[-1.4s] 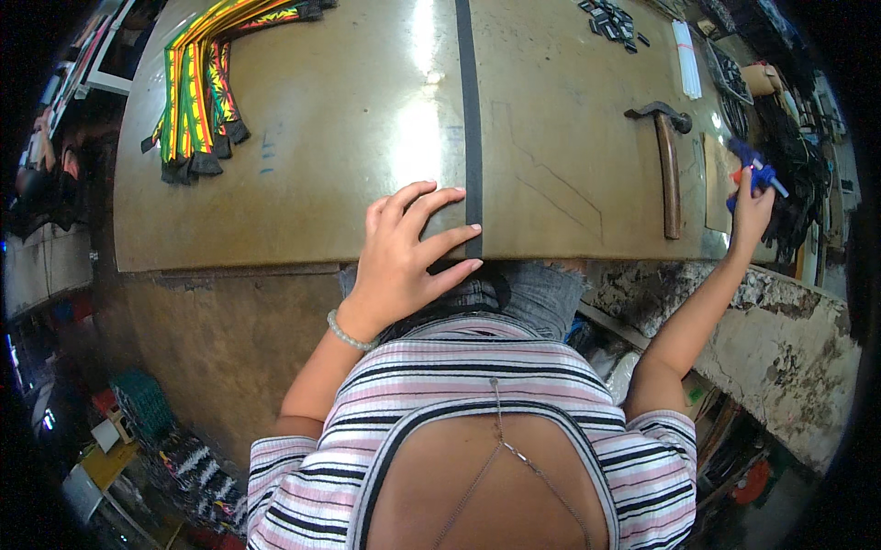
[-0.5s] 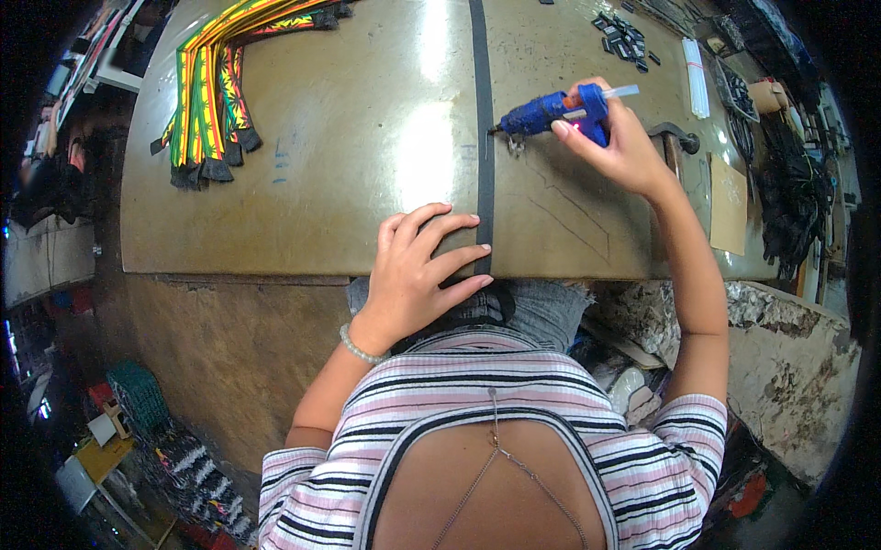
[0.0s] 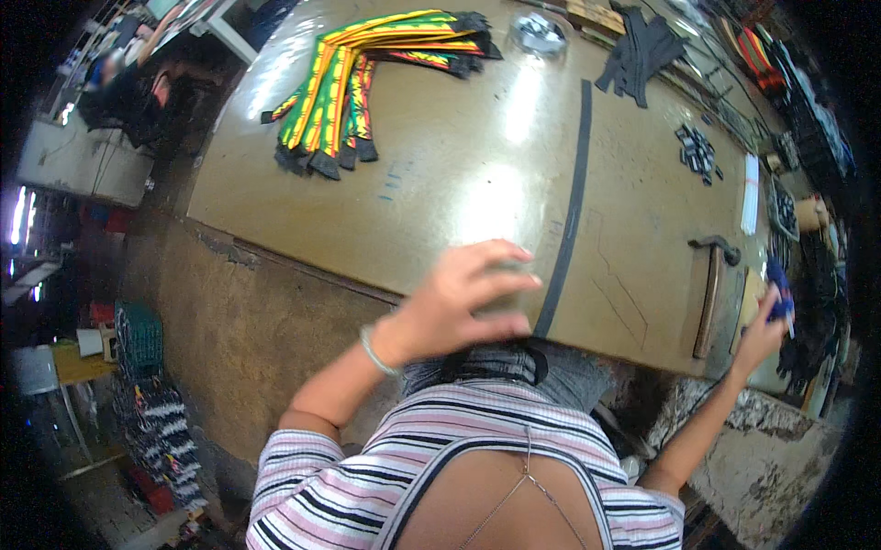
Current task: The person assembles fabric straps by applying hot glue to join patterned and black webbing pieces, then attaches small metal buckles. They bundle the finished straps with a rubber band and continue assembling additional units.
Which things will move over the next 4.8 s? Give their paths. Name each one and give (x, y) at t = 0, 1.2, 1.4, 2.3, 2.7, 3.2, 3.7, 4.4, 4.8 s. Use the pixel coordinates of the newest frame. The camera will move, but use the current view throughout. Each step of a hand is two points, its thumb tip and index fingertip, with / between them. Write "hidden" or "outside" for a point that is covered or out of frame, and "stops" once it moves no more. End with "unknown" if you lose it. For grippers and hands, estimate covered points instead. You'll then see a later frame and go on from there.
blue hot glue gun: (779, 294) (766, 325) (766, 325) (766, 325) (775, 317) (638, 225) (636, 255) (771, 321) (768, 326)
V-shaped green, yellow and red strap: hidden (581, 219) (569, 220) stops
left hand: (518, 311)/(521, 276) (572, 220)/(567, 201) (557, 224)/(552, 205) (552, 228)/(549, 215) (554, 228)/(556, 214) (554, 229)/(557, 214) (552, 228)/(555, 214) (551, 230)/(552, 216) (544, 231)/(549, 218)
right hand: (775, 289)/(775, 291) (594, 223)/(600, 206) (582, 228)/(586, 210) (624, 255)/(625, 240) (765, 299)/(778, 319) (620, 226)/(647, 211) (611, 261)/(643, 235) (775, 316)/(773, 329) (666, 153)/(681, 152)

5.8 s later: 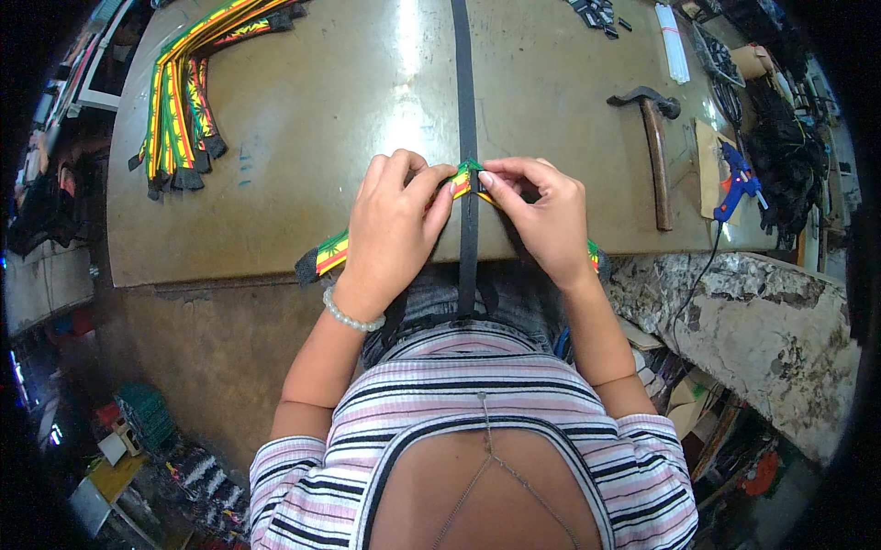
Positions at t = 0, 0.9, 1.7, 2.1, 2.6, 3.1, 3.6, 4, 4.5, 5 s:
wooden-handled hammer: (655, 148) (655, 148) (655, 148) (655, 148) (655, 148) (655, 148) (670, 134) (537, 213) (635, 138) (638, 133)
long black webbing strip: (468, 148) (470, 153) (468, 135) (466, 144) (468, 125) (470, 124) (469, 122) (469, 122) (467, 122) (512, 107)
V-shaped green, yellow and red strap: (465, 179) (466, 175) (465, 176) (464, 177) (468, 179) (470, 178) (471, 183) (459, 182) (476, 183) (466, 148)
left hand: (451, 189)/(448, 171) (451, 231)/(459, 186) (467, 187)/(446, 165) (470, 188)/(454, 164) (469, 191)/(471, 152) (466, 191)/(470, 154) (435, 193)/(446, 155) (419, 187)/(434, 162) (454, 202)/(452, 177) (452, 174)/(445, 160)
right hand: (486, 178)/(488, 163) (484, 180)/(486, 168) (471, 156)/(465, 140) (456, 132)/(455, 122) (516, 207)/(490, 185) (518, 210)/(488, 184) (648, 159)/(634, 165) (517, 237)/(536, 224) (636, 146)/(649, 129) (475, 147)/(479, 160)

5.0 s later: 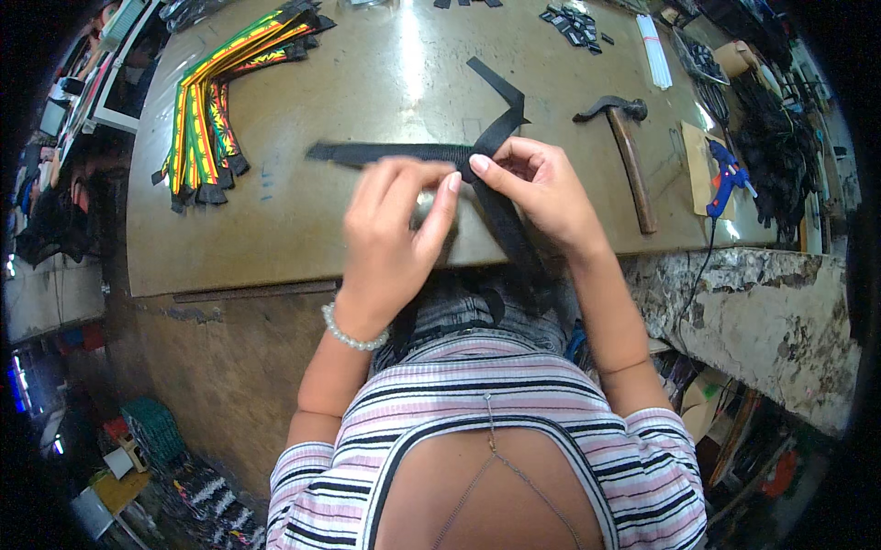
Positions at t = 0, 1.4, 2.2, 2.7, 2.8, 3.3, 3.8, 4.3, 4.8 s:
blue hot glue gun: (725, 175) (725, 175) (676, 115) (547, 145) (549, 156) (597, 170) (677, 168) (723, 169) (723, 169)
long black webbing strip: (504, 124) (469, 218) (478, 216) stops
V-shaped green, yellow and red strap: (465, 161) (470, 188) (475, 177) stops
left hand: (453, 183)/(447, 171) (449, 201)/(464, 182) (449, 192)/(454, 175) (451, 193)/(457, 178) (451, 193)/(457, 175) (450, 192)/(457, 175) (447, 195)/(454, 178) (442, 195)/(447, 178) (428, 201)/(437, 182)
right hand: (473, 161)/(478, 173) (485, 279)/(472, 259) (665, 129)/(675, 118) (540, 166)/(557, 128) (540, 179)/(556, 138) (611, 194)/(610, 176) (702, 121)/(707, 131) (591, 45)/(588, 42) (529, 64)/(534, 51)

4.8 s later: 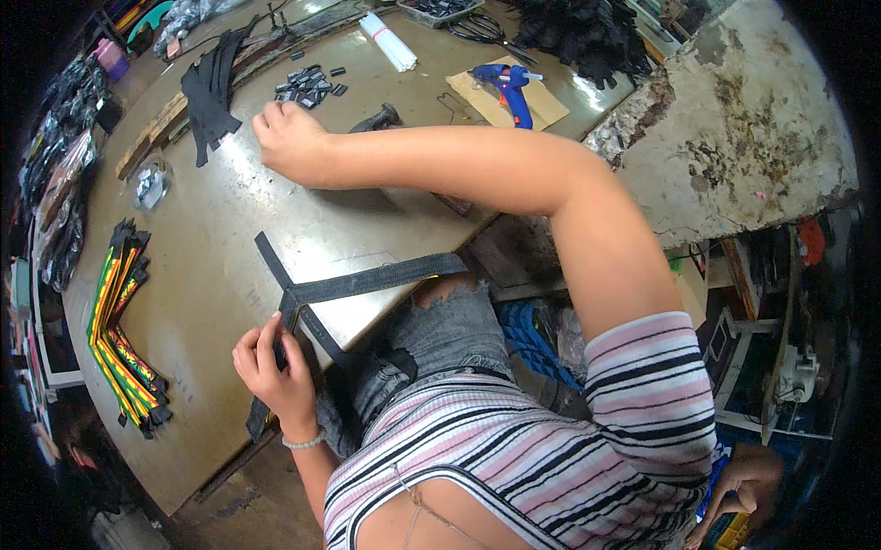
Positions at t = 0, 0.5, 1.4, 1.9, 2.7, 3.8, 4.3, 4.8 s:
small black folded tag: hidden (310, 326) hidden hidden (285, 150) stops
clear plastic tub of labels: (149, 186) (149, 186) (149, 186) (166, 187) (387, 83) (377, 82) stops
white printed label: hidden hidden hidden hidden hidden (311, 253) (305, 284) (314, 270)
left hand: (281, 332)/(273, 316) (324, 336)/(312, 329) (299, 326)/(292, 323) (301, 328)/(294, 325) (300, 331)/(294, 328) (276, 317)/(243, 285) (278, 320)/(260, 281) (290, 328)/(282, 314)
right hand: (283, 159)/(282, 144) (324, 331)/(304, 313) (221, 167)/(214, 161) (193, 181)/(184, 182) (387, 87)/(377, 81) (300, 227)/(291, 219) (302, 289)/(289, 276) (312, 266)/(303, 255)

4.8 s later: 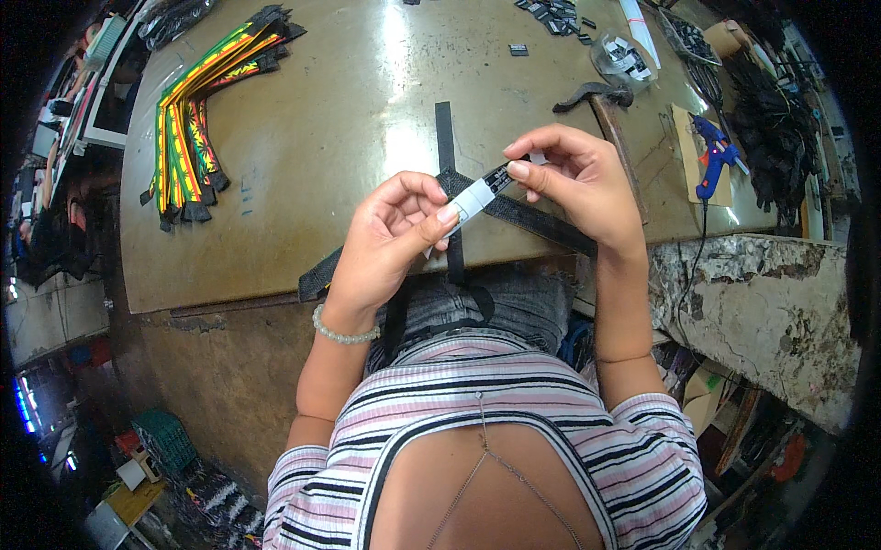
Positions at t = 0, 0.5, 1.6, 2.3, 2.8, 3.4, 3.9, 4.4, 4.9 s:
long black webbing strip: (456, 250) (456, 250) (456, 250) (456, 250) (456, 250) (456, 250) (456, 250) (454, 254) (479, 191)
white printed label: (507, 176) (671, 97) (464, 172) (450, 221) (448, 226) (443, 190) (443, 189) (448, 196) (443, 199)
spare white printed labels: (452, 220) (359, 314) hidden (393, 241) (390, 243) (407, 219) (411, 216) (415, 224) hidden
left hand: (448, 214)/(443, 194) (357, 320)/(359, 243) (394, 208)/(414, 183) (439, 231)/(434, 212) (438, 235)/(434, 225) (434, 199)/(424, 187) (437, 199)/(428, 181) (436, 210)/(436, 196) (445, 210)/(439, 198)
right hand: (510, 172)/(504, 154) (686, 71)/(688, 59) (490, 189)/(495, 164) (457, 233)/(448, 212) (462, 229)/(453, 218) (452, 189)/(465, 187) (461, 187)/(471, 175) (475, 261)/(467, 235) (469, 177)/(466, 168)

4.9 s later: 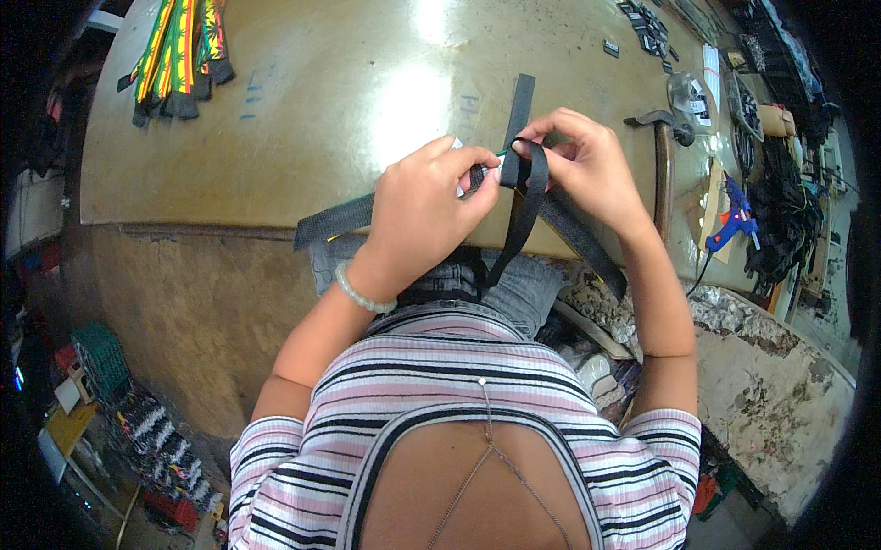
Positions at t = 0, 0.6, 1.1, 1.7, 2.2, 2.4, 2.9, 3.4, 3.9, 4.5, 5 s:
wooden-handled hammer: (663, 168) (645, 180) (618, 198) (648, 170) (664, 176) stops
long black webbing strip: (534, 172) (521, 85) (521, 97) (521, 97) (524, 51) outside hidden hidden hidden hidden hidden
V-shaped green, yellow and red strap: (511, 168) (512, 167) (509, 170) (508, 166) (518, 130) (622, 2) hidden hidden hidden hidden hidden
white printed label: (496, 168) (492, 167) (488, 166) (488, 165) (492, 131) outside hidden hidden hidden hidden hidden
spare white printed labels: hidden hidden hidden hidden hidden hidden hidden hidden (420, 180) (445, 215) (436, 203)
long black webbing strip: hidden hidden hidden hidden hidden hidden hidden outside (460, 46) (496, 64) (487, 91)
left hand: (492, 179)/(488, 163) (503, 179)/(511, 149) (465, 157)/(474, 123) (492, 183)/(484, 149) (455, 190)/(458, 151) (474, 210)/(494, 191) (472, 207)/(492, 191) (476, 203)/(487, 182) (463, 176)/(456, 180) (460, 210)/(447, 214) (466, 207)/(445, 209)
right hand: (524, 152)/(523, 142) (628, 77)/(633, 58) (586, 219)/(598, 205) (633, 198)/(649, 189) (530, 151)/(532, 123) (664, 45)/(643, 19) outside outside (468, 131)/(453, 152) outside outside

